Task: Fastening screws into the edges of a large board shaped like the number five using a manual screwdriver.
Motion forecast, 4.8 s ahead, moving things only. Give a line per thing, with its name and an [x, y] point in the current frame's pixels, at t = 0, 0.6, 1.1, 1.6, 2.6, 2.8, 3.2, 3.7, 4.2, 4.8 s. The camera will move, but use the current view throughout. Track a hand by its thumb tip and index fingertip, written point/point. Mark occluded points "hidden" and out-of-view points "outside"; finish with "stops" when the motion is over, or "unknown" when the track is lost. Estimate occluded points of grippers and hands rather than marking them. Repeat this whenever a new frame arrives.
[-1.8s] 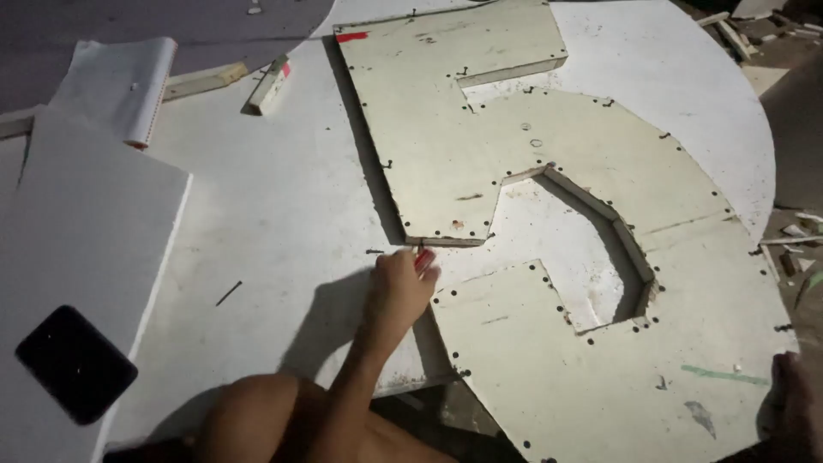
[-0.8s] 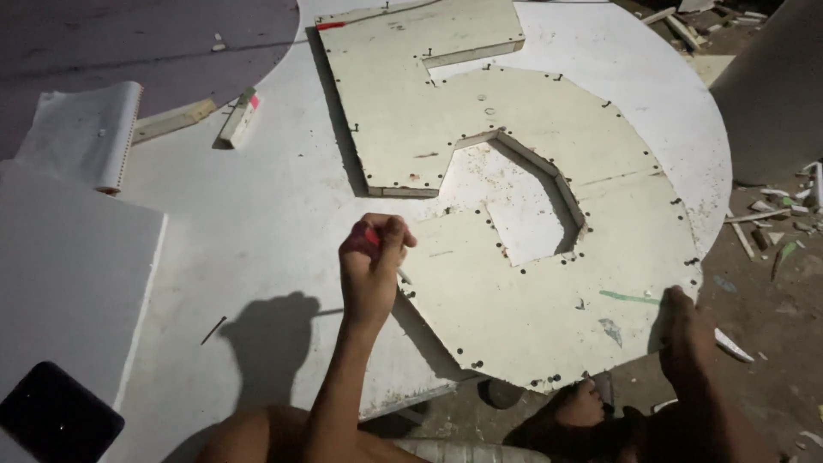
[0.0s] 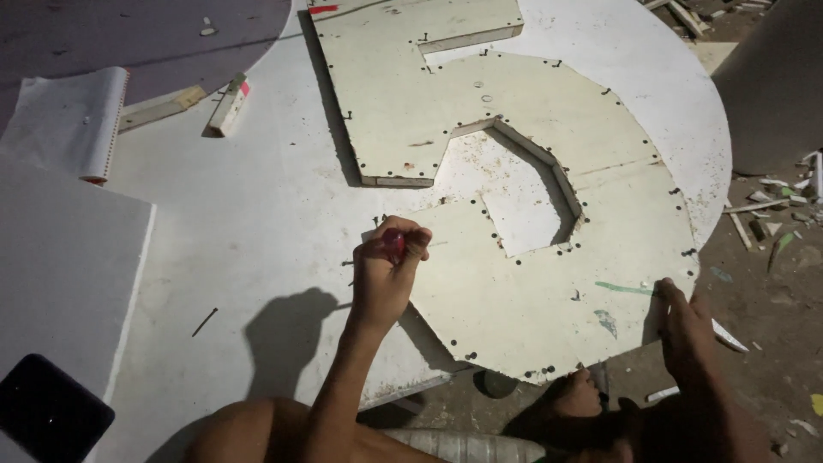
red-handled screwdriver: [397, 252] [404, 247] [412, 249] [396, 257] [410, 252] [396, 251] [391, 260] [403, 258] [382, 262] [404, 256]
left hand: [430, 234]/[426, 246] [413, 235]/[412, 232] [416, 241]/[420, 229] [392, 217]/[382, 219] [407, 217]/[429, 224] [390, 214]/[421, 231] [395, 231]/[378, 230] [416, 225]/[428, 233] [387, 219]/[364, 234] [403, 224]/[433, 243]
right hand: [671, 286]/[663, 289] [673, 289]/[664, 304] [675, 288]/[661, 312] [673, 293]/[658, 306] [669, 294]/[654, 305] [670, 294]/[656, 295] [658, 290]/[697, 279] [433, 287]/[448, 241] [434, 285]/[454, 243] [462, 269]/[456, 234]

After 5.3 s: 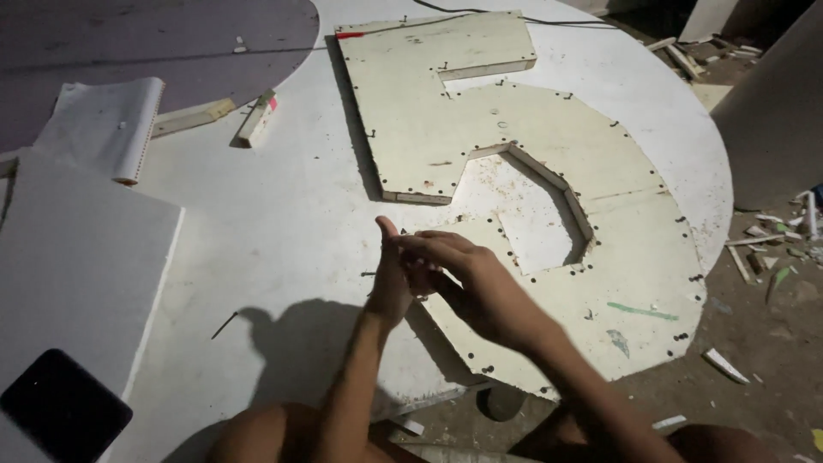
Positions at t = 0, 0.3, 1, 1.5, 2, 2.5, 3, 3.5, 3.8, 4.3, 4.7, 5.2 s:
red-handled screwdriver: [418, 274] [428, 259] [430, 276] [416, 269] [413, 267] [433, 260] [432, 256] [436, 257] [426, 256] [433, 256] [442, 226] [429, 240]
left hand: [368, 221]/[421, 269] [385, 226]/[446, 232] [428, 227]/[439, 247] [380, 210]/[394, 264] [385, 214]/[394, 268] [431, 217]/[443, 236] [439, 199]/[439, 238] [388, 209]/[420, 253] [456, 228]/[419, 244] [432, 214]/[441, 243] [435, 216]/[450, 219] [451, 215]/[443, 221]
right hand: [418, 278]/[396, 251] [418, 267]/[428, 246] [579, 333]/[569, 317] [562, 337]/[565, 314] [563, 337]/[564, 316] [563, 337]/[566, 315] [565, 333]/[568, 315] [565, 332]/[566, 316] [568, 334]/[568, 315] [570, 334]/[571, 315] [571, 329]/[571, 311] [567, 337]/[566, 313]

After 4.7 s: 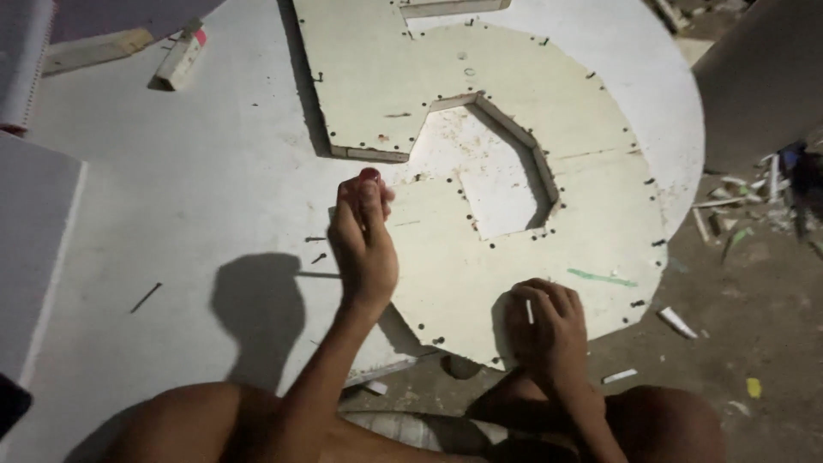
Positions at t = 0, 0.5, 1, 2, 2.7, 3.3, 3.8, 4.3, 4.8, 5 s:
red-handled screwdriver: [374, 199] [359, 215] [362, 231] [363, 238] [367, 232] [366, 236] [367, 234] [364, 227] [378, 229] [373, 222]
left hand: [366, 188]/[385, 192] [382, 187]/[378, 194] [353, 186]/[368, 234] [363, 206]/[368, 251] [367, 194]/[367, 199] [354, 181]/[365, 211] [361, 172]/[371, 208] [344, 178]/[380, 225] [360, 188]/[381, 234] [358, 175]/[381, 214]
right hand: [513, 309]/[514, 291] [508, 316]/[509, 293] [508, 315]/[511, 294] [513, 313]/[511, 289] [379, 450]/[379, 441] [374, 451]/[371, 428] [383, 446]/[375, 428] [372, 449]/[374, 431] stops

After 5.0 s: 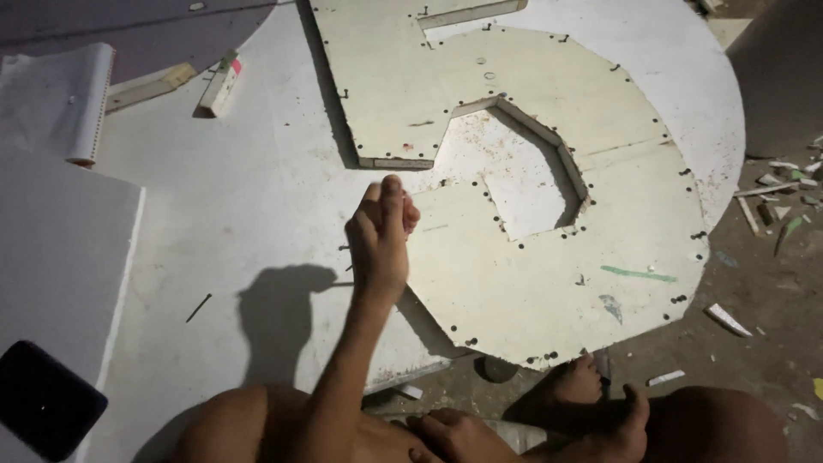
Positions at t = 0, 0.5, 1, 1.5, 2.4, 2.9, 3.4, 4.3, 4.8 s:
red-handled screwdriver: [404, 225] [407, 225] [421, 230] [417, 233] [397, 232] [408, 235] [402, 240] [405, 235] [392, 234]
left hand: [388, 181]/[411, 217] [397, 184]/[413, 234] [422, 193]/[418, 243] [437, 201]/[435, 233] [413, 195]/[420, 232] [418, 203]/[412, 240] [416, 209]/[403, 246] [423, 198]/[413, 237] [407, 202]/[417, 239]

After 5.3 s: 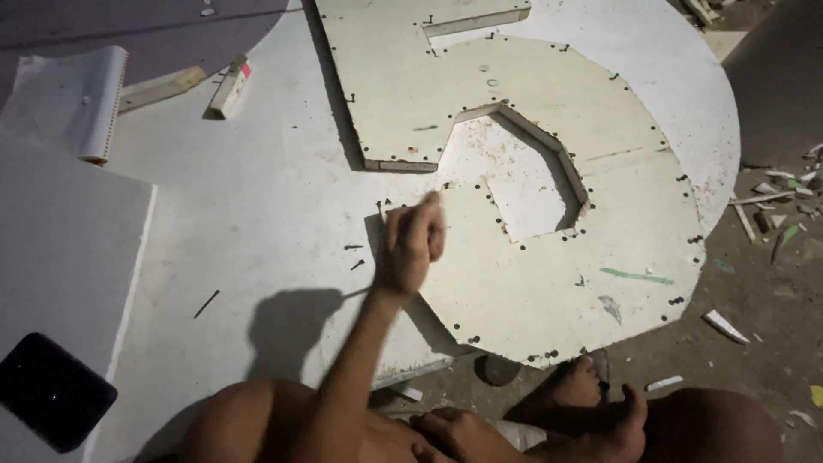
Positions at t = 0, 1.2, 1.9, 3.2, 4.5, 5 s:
left hand: [431, 198]/[425, 240] [432, 198]/[424, 239] [422, 195]/[426, 243] [433, 208]/[425, 247] [423, 194]/[420, 235] [394, 195]/[414, 236]

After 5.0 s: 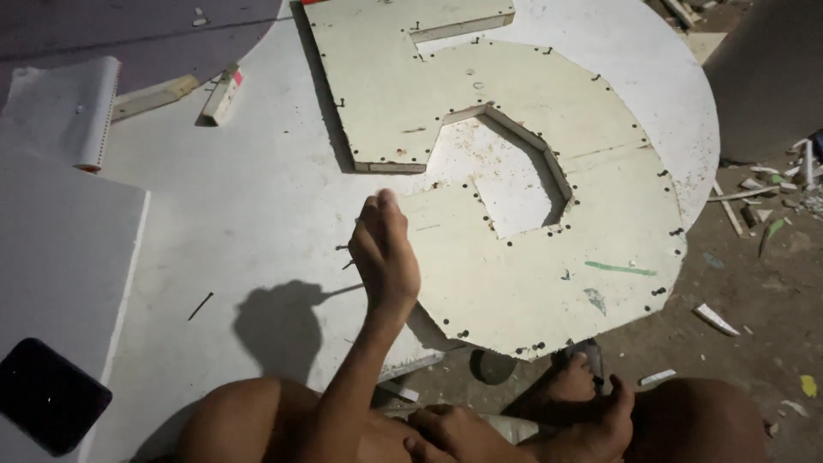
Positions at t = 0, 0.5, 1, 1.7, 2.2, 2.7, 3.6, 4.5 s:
red-handled screwdriver: [390, 235] [389, 231] [395, 231] [396, 238] [399, 233] [401, 252] [440, 304] [464, 310]
left hand: [377, 198]/[399, 238] [398, 199]/[400, 236] [396, 188]/[403, 239] [406, 203]/[410, 227] [414, 197]/[406, 240] [419, 216]/[396, 239] [459, 278]/[439, 314] [493, 294]/[476, 327]
right hand: [408, 438]/[417, 445] [407, 444]/[420, 447] [409, 446]/[429, 450] [411, 444]/[424, 452] [411, 446]/[420, 451] [415, 444]/[425, 453] stops

